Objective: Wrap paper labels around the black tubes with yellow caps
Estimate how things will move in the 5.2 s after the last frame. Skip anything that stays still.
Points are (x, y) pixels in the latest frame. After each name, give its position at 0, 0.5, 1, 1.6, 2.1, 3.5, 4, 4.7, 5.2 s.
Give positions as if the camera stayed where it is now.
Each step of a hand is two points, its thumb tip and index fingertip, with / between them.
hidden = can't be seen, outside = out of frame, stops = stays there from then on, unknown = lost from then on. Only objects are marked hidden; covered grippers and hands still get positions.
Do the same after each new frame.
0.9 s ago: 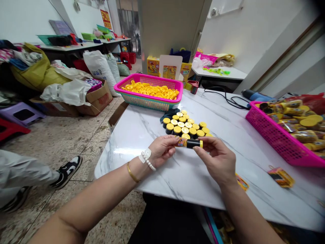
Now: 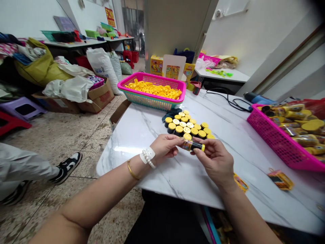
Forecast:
black tube with yellow cap: (197, 146) (195, 148) (187, 151) (187, 148) (188, 147) (189, 145) (188, 144) (189, 149) (193, 147)
left hand: (187, 138)/(186, 145) (192, 143)/(186, 145) (194, 150)/(189, 151) (192, 151)/(190, 144) (191, 142)/(187, 145) (192, 141)/(185, 145) (188, 136)/(183, 147) (193, 143)/(186, 151) (193, 144)/(188, 146)
right hand: (194, 151)/(201, 145) (194, 155)/(200, 144) (191, 156)/(191, 147) (191, 155)/(193, 147) (190, 153)/(191, 146) (191, 151)/(193, 142) (192, 154)/(194, 140) (190, 155)/(192, 150) (191, 152)/(195, 146)

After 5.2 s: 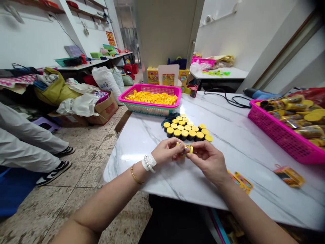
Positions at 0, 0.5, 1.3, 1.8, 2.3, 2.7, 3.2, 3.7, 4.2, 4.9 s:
left hand: (188, 146)/(185, 148) (186, 144)/(183, 151) (189, 153)/(186, 149) (183, 141)/(187, 142) (189, 152)/(187, 146) (183, 141)/(181, 151) (189, 152)/(187, 142) (189, 150)/(186, 143) (188, 150)/(184, 145) (189, 153)/(187, 145)

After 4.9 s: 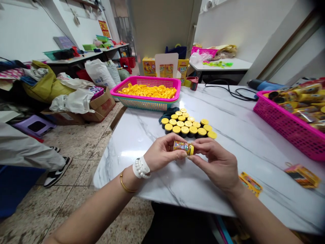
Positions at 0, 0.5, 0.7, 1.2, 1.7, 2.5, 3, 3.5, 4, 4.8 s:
black tube with yellow cap: (184, 148) (186, 152) (185, 151) (185, 154) (190, 164) (185, 161) (184, 150) (188, 151) (188, 160) (186, 156)
yellow printed label sleeve: (182, 147) (183, 152) (183, 151) (183, 152) (189, 163) (184, 160) (182, 149) (185, 149) (186, 159) (185, 156)
left hand: (191, 155)/(188, 145) (189, 159)/(192, 149) (191, 160)/(190, 147) (191, 158)/(188, 151) (190, 153)/(189, 160) (189, 146)/(187, 162) (188, 146)/(186, 146) (188, 150)/(187, 148) (190, 154)/(188, 154) (188, 147)/(188, 157)
right hand: (191, 156)/(193, 148) (189, 155)/(189, 149) (192, 155)/(191, 146) (195, 157)/(195, 153) (195, 165)/(193, 157) (190, 164)/(191, 163) (189, 155)/(188, 143) (192, 154)/(187, 144) (191, 158)/(191, 157) (190, 159)/(190, 152)

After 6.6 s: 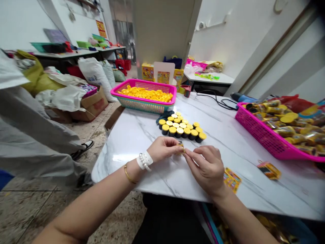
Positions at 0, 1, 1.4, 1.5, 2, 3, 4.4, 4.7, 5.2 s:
black tube with yellow cap: (181, 144) (181, 144) (180, 146) (181, 147) (189, 139) (185, 140) (181, 144) (179, 145) (179, 147)
yellow printed label sleeve: (183, 150) (180, 142) (173, 137) (173, 137) (174, 139) (174, 138) (174, 142) (174, 144) (177, 147)
left hand: (187, 147)/(183, 151) (185, 143)/(181, 146) (174, 134)/(168, 138) (174, 135)/(170, 138) (172, 137)/(173, 137) (172, 136)/(171, 137) (182, 140)/(179, 140) (182, 143)/(180, 144) (183, 141)/(180, 146)
right hand: (189, 156)/(187, 150) (187, 141)/(185, 151) (178, 151)/(177, 147) (182, 151)/(178, 146) (191, 143)/(193, 135) (188, 144)/(188, 137) (185, 149)/(186, 139) (183, 149)/(183, 138) (182, 152)/(182, 142)

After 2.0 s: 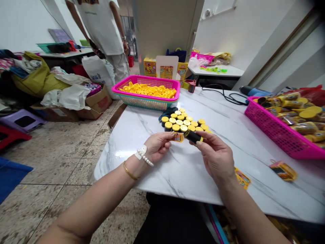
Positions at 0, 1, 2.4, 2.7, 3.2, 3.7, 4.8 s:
black tube with yellow cap: (193, 137) (190, 139) (185, 143) (183, 144) (183, 146) (180, 144) (184, 150)
yellow printed label sleeve: (178, 137) (178, 136) (177, 140) (178, 142) (181, 146) (178, 142) (184, 148)
left hand: (175, 135)/(177, 135) (175, 134)/(175, 135) (185, 139)/(183, 139) (186, 141)/(184, 142) (187, 139)/(184, 144) (190, 146)/(187, 143) (184, 138)/(183, 148)
right hand: (196, 141)/(198, 133) (192, 143)/(193, 135) (189, 148)/(190, 137) (187, 148)/(187, 137) (186, 151)/(186, 141) (186, 151)/(187, 143) (189, 148)/(188, 144)

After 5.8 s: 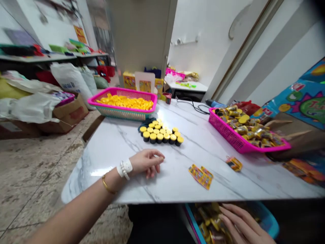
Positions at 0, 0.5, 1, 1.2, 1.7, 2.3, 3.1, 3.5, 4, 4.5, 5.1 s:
black tube with yellow cap: hidden hidden hidden hidden hidden (172, 139) (166, 154) (161, 157) (163, 146) (161, 151) (164, 151)
yellow printed label sleeve: (196, 172) (184, 166) (156, 151) (155, 151) (161, 150) (154, 148) (151, 150) (155, 150) (152, 146) (151, 148) (154, 150)
left hand: (168, 159)/(164, 160) (163, 153)/(162, 158) (158, 144)/(155, 152) (160, 148)/(157, 155) (153, 141)/(154, 152) (158, 147)/(153, 152) (155, 148)/(150, 151) (159, 149)/(158, 152) (153, 143)/(153, 145) (153, 143)/(154, 146) (156, 145)/(155, 149)
right hand: (224, 216)/(216, 205) (184, 162)/(182, 163) (160, 149)/(162, 144) (159, 154)/(162, 141) (165, 145)/(166, 154) (170, 143)/(172, 146) (168, 152)/(162, 150) (160, 152)/(160, 154) (166, 147)/(168, 141) (163, 155)/(163, 148) (164, 156)/(164, 149)

